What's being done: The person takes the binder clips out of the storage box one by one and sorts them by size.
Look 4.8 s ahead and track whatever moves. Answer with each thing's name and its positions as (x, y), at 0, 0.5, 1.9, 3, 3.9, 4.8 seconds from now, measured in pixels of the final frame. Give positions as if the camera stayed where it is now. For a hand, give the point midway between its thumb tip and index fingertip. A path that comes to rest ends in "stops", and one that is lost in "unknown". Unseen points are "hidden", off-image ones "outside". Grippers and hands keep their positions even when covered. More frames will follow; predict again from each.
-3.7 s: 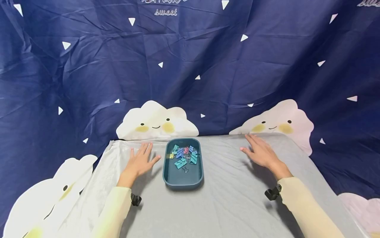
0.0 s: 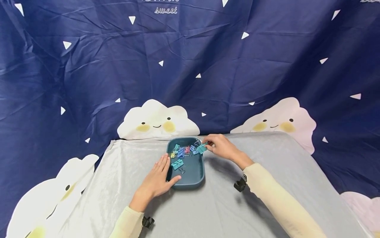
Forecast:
large teal binder clip: (201, 149) (214, 141) (220, 147) (220, 147) hidden (220, 147)
right hand: (208, 145) (221, 139) (227, 144) (227, 143) (199, 143) (181, 164)

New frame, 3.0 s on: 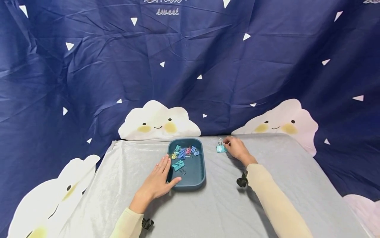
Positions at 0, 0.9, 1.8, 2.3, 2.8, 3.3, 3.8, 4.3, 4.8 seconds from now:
large teal binder clip: (179, 165) (179, 165) (176, 165) (180, 168) (180, 169) (182, 167) (182, 166) (186, 161) (195, 153)
right hand: (228, 144) (199, 144) (181, 164) (185, 169) (184, 170) (185, 165) (187, 164) (189, 157) (201, 149)

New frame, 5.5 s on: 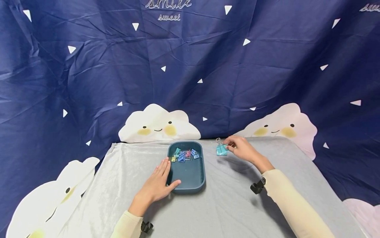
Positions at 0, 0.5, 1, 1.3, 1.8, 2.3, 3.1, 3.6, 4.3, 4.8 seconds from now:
large teal binder clip: (221, 149) (235, 150) (239, 151) (238, 151) (237, 151) (237, 151) hidden hidden (237, 151) (237, 151)
right hand: (229, 145) (243, 148) (247, 148) (246, 149) (245, 149) (245, 148) (227, 141) (209, 141) (189, 144) (186, 148)

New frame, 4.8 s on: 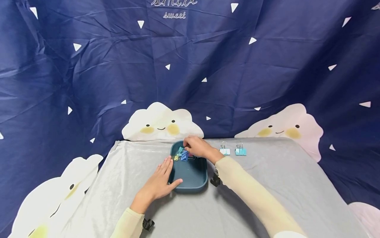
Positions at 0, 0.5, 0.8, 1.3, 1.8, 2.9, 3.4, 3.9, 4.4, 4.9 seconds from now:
large blue binder clip: (185, 156) (184, 157) (185, 158) (185, 161) (184, 162) (188, 158) (188, 156) (191, 154) (199, 152) (215, 146)
right hand: (189, 147) (187, 154) (191, 158) (193, 159) (190, 163) (189, 158) (192, 153) (196, 151) (205, 148) (222, 144)

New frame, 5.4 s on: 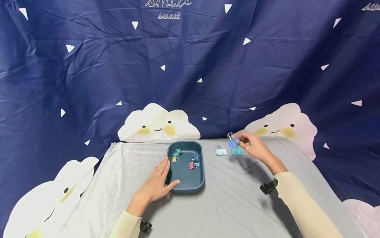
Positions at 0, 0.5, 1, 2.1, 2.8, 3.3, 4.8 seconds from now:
large blue binder clip: (233, 143) (247, 144) (254, 148) stops
right hand: (240, 140) (255, 141) (262, 145) (262, 148) (258, 139) (236, 136) (190, 164)

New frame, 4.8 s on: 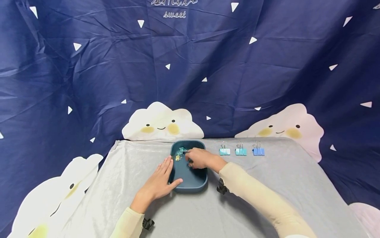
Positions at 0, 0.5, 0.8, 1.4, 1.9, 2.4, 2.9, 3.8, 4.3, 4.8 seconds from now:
small pink binder clip: hidden (193, 167) (192, 168) (191, 166) (191, 161) (194, 160) (195, 160) (213, 151) (222, 155) (228, 159)
right hand: (193, 164) (200, 167) (198, 168) (199, 166) (195, 163) (197, 160) (200, 158) (219, 149) (229, 154) (235, 158)

